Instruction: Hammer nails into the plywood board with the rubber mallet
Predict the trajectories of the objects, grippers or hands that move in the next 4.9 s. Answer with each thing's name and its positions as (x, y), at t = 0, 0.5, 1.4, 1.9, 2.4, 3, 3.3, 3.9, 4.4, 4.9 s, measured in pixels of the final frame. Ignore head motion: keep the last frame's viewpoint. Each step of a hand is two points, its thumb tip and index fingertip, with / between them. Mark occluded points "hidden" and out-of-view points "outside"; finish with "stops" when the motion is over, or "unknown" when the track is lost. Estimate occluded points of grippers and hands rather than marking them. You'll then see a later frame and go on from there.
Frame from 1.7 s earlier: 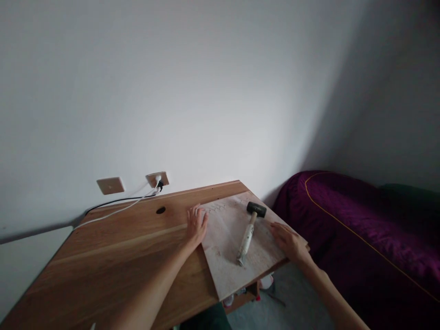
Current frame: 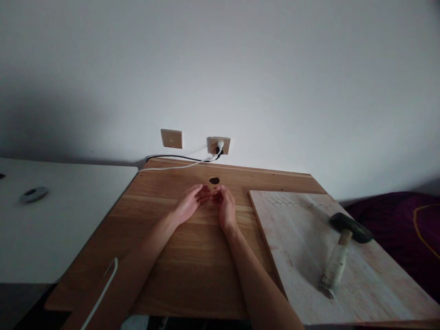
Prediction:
plywood board: (326, 246) (326, 246) (326, 246) (326, 246) (326, 246) (317, 251) (302, 251) (250, 264) (217, 265) (218, 263)
rubber mallet: (341, 249) (341, 249) (341, 249) (341, 249) (341, 249) (337, 250) (321, 249) (267, 258) (234, 261) (243, 264)
left hand: (202, 184)/(207, 188) (207, 188)/(207, 189) (206, 188)/(206, 189) (205, 188)/(204, 188) (205, 188)/(205, 188) (205, 188)/(205, 187) (204, 187)/(203, 186) (203, 190)/(203, 189) (194, 190)/(192, 189) (196, 195)/(196, 194)
right hand: (222, 186)/(215, 191) (212, 189)/(209, 195) (211, 190)/(209, 195) (228, 202)/(229, 198) (379, 248)/(384, 241) (365, 250)/(364, 241) (351, 248)/(352, 240) (295, 254)/(300, 242) (266, 264)/(251, 237) (274, 254)/(254, 241)

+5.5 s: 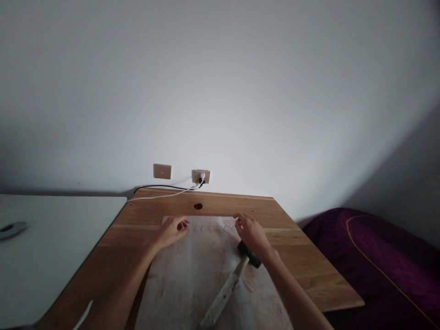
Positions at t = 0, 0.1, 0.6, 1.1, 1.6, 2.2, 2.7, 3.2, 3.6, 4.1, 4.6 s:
right hand: (240, 223)/(234, 220) (235, 219)/(233, 219) (233, 222)/(233, 222) (234, 223)/(232, 222) (235, 224)/(232, 221) (234, 225)/(231, 220) (233, 225)/(231, 222) (234, 224)/(231, 222) (229, 226)/(225, 224) (226, 228)/(224, 228) (225, 227)/(225, 229)

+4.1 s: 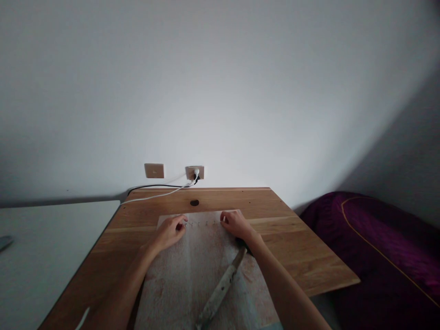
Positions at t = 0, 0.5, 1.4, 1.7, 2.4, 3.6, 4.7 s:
small metal nail: hidden hidden (183, 223) (183, 223) (183, 223) (185, 223) (197, 245)
left hand: (182, 226)/(187, 223) (178, 228)/(185, 224) (178, 226)/(183, 222) (181, 225)/(183, 223) (184, 228)/(185, 224) (187, 224)/(185, 227) (199, 250)/(198, 247)

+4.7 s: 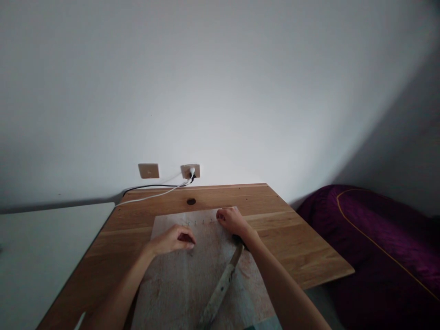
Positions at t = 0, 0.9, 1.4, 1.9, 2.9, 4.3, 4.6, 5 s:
left hand: (195, 249)/(194, 247) (188, 225)/(191, 220) (190, 224)/(193, 222) (186, 226)/(193, 220) (187, 224)/(193, 224) (187, 224)/(191, 224) (189, 224)/(191, 225) (187, 225)/(193, 220)
right hand: (220, 219)/(216, 220) (221, 218)/(217, 219) (216, 220)/(214, 223) (204, 220)/(204, 223) (195, 223)/(195, 222) (195, 224)/(194, 224) stops

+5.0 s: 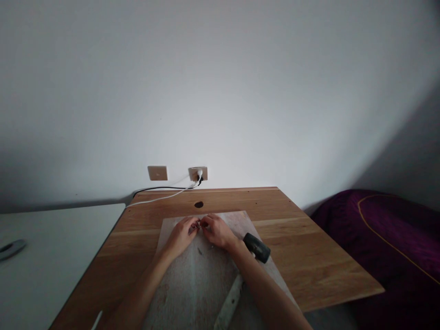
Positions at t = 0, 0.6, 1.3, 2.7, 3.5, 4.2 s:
right hand: (204, 228)/(200, 228) (203, 229)/(199, 229) (207, 222)/(210, 227) (217, 220)/(217, 219) (218, 220)/(216, 217) (220, 223)/(216, 214)

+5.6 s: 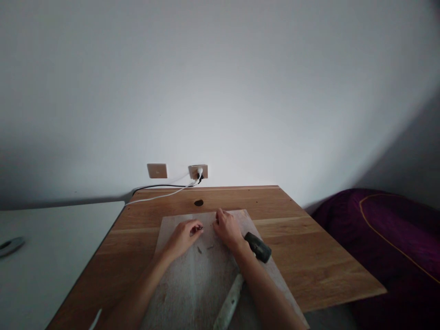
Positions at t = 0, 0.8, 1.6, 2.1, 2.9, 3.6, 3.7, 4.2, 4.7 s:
plywood board: (209, 271) (209, 271) (209, 271) (207, 272) (169, 276) (148, 275) (147, 274) (147, 274) (150, 272)
rubber mallet: (239, 278) (239, 278) (239, 278) (240, 278) (198, 281) (172, 278) stops
left hand: (202, 230)/(204, 230) (204, 231)/(203, 237) (186, 240)/(188, 229) (199, 286)/(202, 256) (152, 291)/(156, 258) (118, 283)/(126, 255) (118, 282)/(126, 256) (125, 282)/(128, 257) (126, 284)/(129, 258)
right hand: (219, 222)/(215, 218) (214, 219)/(211, 226) (271, 284)/(261, 279) (265, 286)/(260, 274) (228, 292)/(222, 277) (201, 293)/(199, 278) (202, 293)/(199, 276) (201, 292)/(198, 279) (201, 296)/(198, 282)

